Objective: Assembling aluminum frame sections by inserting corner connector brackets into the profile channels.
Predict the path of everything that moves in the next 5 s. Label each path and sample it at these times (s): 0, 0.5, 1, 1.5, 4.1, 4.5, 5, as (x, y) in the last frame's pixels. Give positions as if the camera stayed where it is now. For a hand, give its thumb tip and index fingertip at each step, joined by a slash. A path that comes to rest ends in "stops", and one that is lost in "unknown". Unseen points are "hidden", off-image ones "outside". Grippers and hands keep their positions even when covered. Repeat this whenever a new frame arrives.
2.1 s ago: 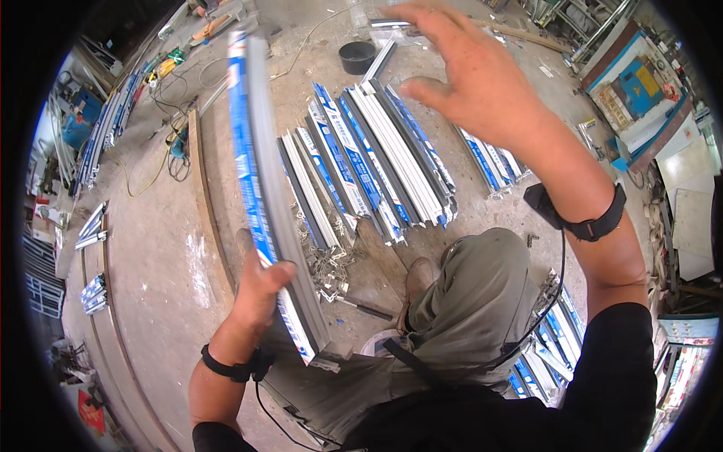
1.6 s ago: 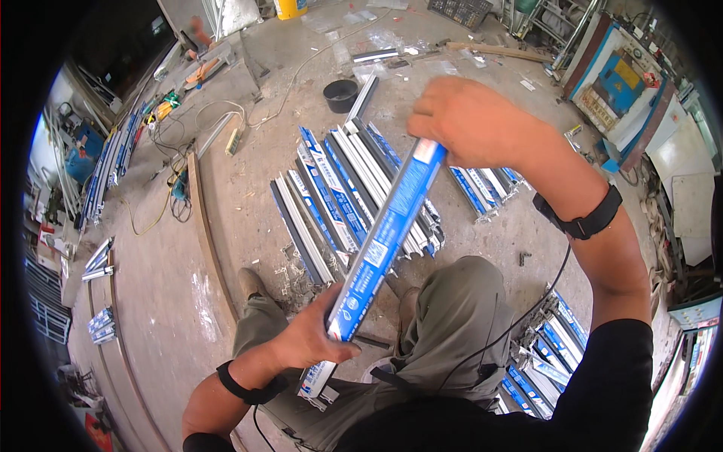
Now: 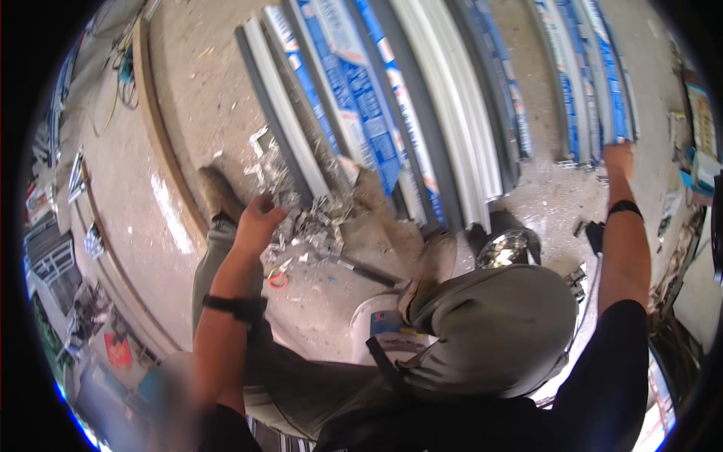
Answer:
aluminum profile with blue film: (608, 73) (593, 79) (554, 65) (542, 75) stops
aluminum profile with blue film: (277, 113) (263, 116) (278, 103) (277, 110) (219, 430) (198, 399) (209, 389)
left hand: (285, 206)/(272, 194) (305, 178)/(274, 169) (304, 178)/(281, 165) (311, 178)/(283, 172) (256, 395)/(210, 368) (262, 411)/(216, 372) (257, 416)/(214, 372)
right hand: (609, 141)/(622, 142) (595, 142)/(610, 136) (559, 136)/(575, 131) (534, 140)/(558, 131) (338, 215)/(340, 206) (343, 233)/(357, 209) (338, 196)/(336, 170)

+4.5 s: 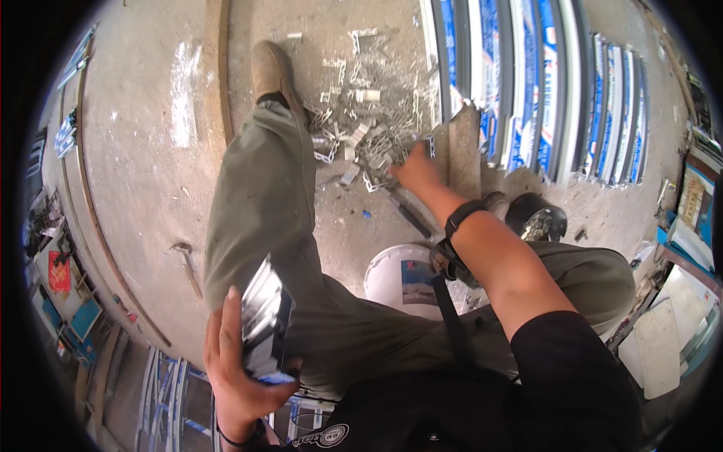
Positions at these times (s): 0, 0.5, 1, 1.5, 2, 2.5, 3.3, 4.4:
aluminum profile with blue film: (265, 333) (256, 332) (257, 337) (269, 327) (275, 308) (266, 275) (253, 275) (245, 278)
left hand: (286, 366)/(233, 291) (277, 374)/(223, 292) (292, 370)/(231, 292) (292, 363)/(239, 284) (301, 346)/(246, 264) (295, 319)/(240, 243) (286, 322)/(231, 238) (281, 310)/(236, 230)
right hand: (396, 166)/(416, 148) (412, 125)/(420, 101) (409, 100)/(416, 73) (419, 76)/(416, 63) (390, 124)/(388, 111) (647, 186)/(649, 143) (517, 208)/(531, 199) (532, 216)/(532, 212)

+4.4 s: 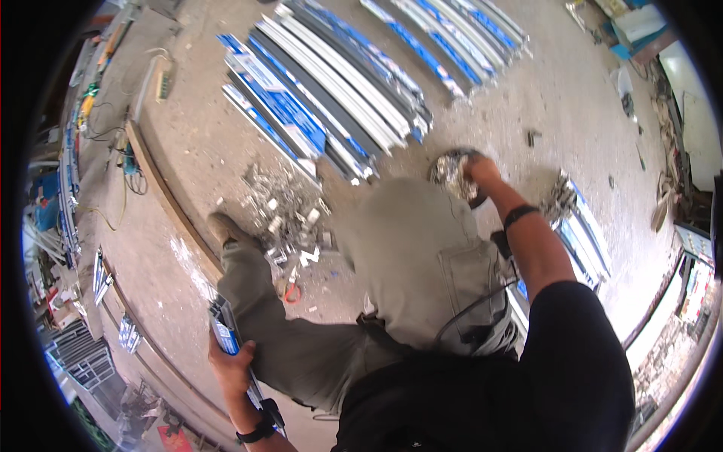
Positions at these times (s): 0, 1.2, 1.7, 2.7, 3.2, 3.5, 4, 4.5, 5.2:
aluminum profile with blue film: (228, 337) (242, 322) (239, 324) (238, 339) (244, 353) (249, 355) (256, 354) (270, 353) (264, 357)
flat steel corner plate: hidden hidden hidden (221, 224) (228, 313) (233, 308) (242, 307) (258, 305) (249, 305)
left hand: (248, 347)/(219, 318) (267, 340)/(224, 315) (264, 339)/(220, 315) (262, 357)/(224, 322) (264, 371)/(231, 331) (267, 373)/(231, 331) (271, 369)/(231, 328) (291, 360)/(240, 334) (280, 366)/(234, 331)
right hand: (466, 174)/(465, 171) (450, 164)/(459, 154) (455, 161)/(459, 154) (218, 255)/(220, 214) (231, 324)/(230, 306) (234, 310)/(233, 301) (245, 311)/(242, 300) (259, 305)/(257, 297) (250, 312)/(258, 298)

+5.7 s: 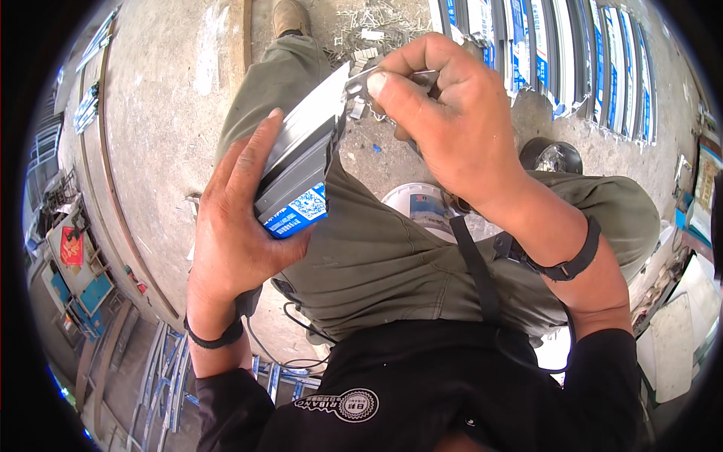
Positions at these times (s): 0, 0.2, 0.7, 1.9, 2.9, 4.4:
aluminum profile with blue film: (288, 181) (290, 180) (291, 180) (275, 162) (253, 149) (223, 190)
flat steel corner plate: (364, 81) (363, 81) (351, 96) (343, 94) hidden (272, 146)
L-shaped aluminum corner bracket: hidden hidden hidden (380, 47) (346, 31) (283, 206)
left hand: (288, 224)/(279, 110) (290, 218)/(280, 110) (286, 219)/(280, 115) (273, 213)/(274, 105) (270, 190)/(268, 142) (253, 252)/(219, 154)
right hand: (378, 83)/(386, 79) (380, 82)/(387, 78) (352, 83)/(367, 101) (395, 51)/(399, 41) (394, 52)/(394, 33) (435, 141)/(443, 144)

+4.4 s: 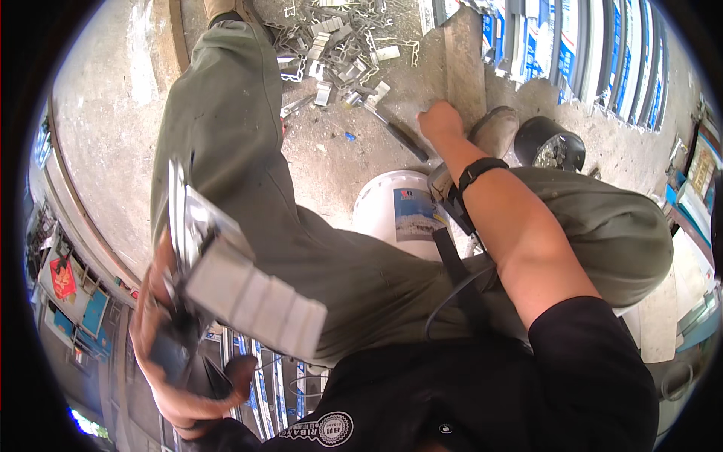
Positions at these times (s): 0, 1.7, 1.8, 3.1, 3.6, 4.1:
aluminum profile with blue film: (186, 305) (221, 263) (222, 259) (193, 276) (205, 282) (222, 242)
flat steel corner plate: (220, 220) (269, 128) (271, 123) hidden hidden hidden
L-shaped aluminum corner bracket: (258, 299) (303, 208) (304, 204) (294, 195) (294, 182) (297, 129)
L-shaped aluminum corner bracket: hidden outside outside (244, 169) (184, 186) (256, 58)
left hand: (244, 360)/(163, 257) (248, 326)/(207, 196) (250, 324)/(209, 195) (242, 331)/(225, 247) (256, 317)/(218, 251) (269, 258)/(193, 153)
right hand: (421, 116)/(431, 117) outside outside (267, 123)/(148, 181) (333, 258)/(239, 54) (372, 126)/(309, 18)

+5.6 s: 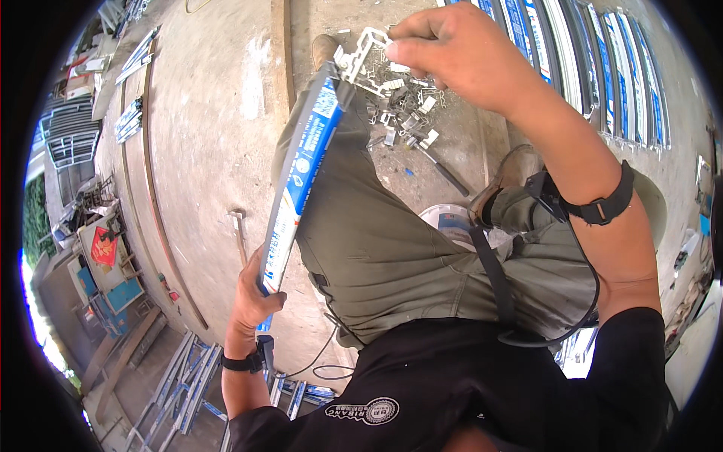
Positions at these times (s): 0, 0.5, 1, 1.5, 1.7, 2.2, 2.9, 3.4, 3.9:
aluminum profile with blue film: (295, 186) (292, 182) (287, 185) (287, 186) (289, 187) (295, 188) (295, 186) (317, 193) (304, 191)
L-shaped aluminum corner bracket: (367, 88) (360, 83) (356, 80) (360, 82) (367, 89) (370, 81) (351, 89) (383, 101) hidden
L-shaped aluminum corner bracket: (369, 43) (358, 31) (345, 35) (346, 37) (344, 49) (359, 49) (332, 66) (361, 68) (352, 76)
right hand: (396, 46)/(395, 52) (392, 39)/(410, 61) (373, 13)/(382, 27) (374, 41)/(373, 45) (374, 55)/(380, 66) (388, 34)/(375, 41) (412, 30)/(404, 26) (367, 66)/(373, 63) (368, 86)/(359, 75)

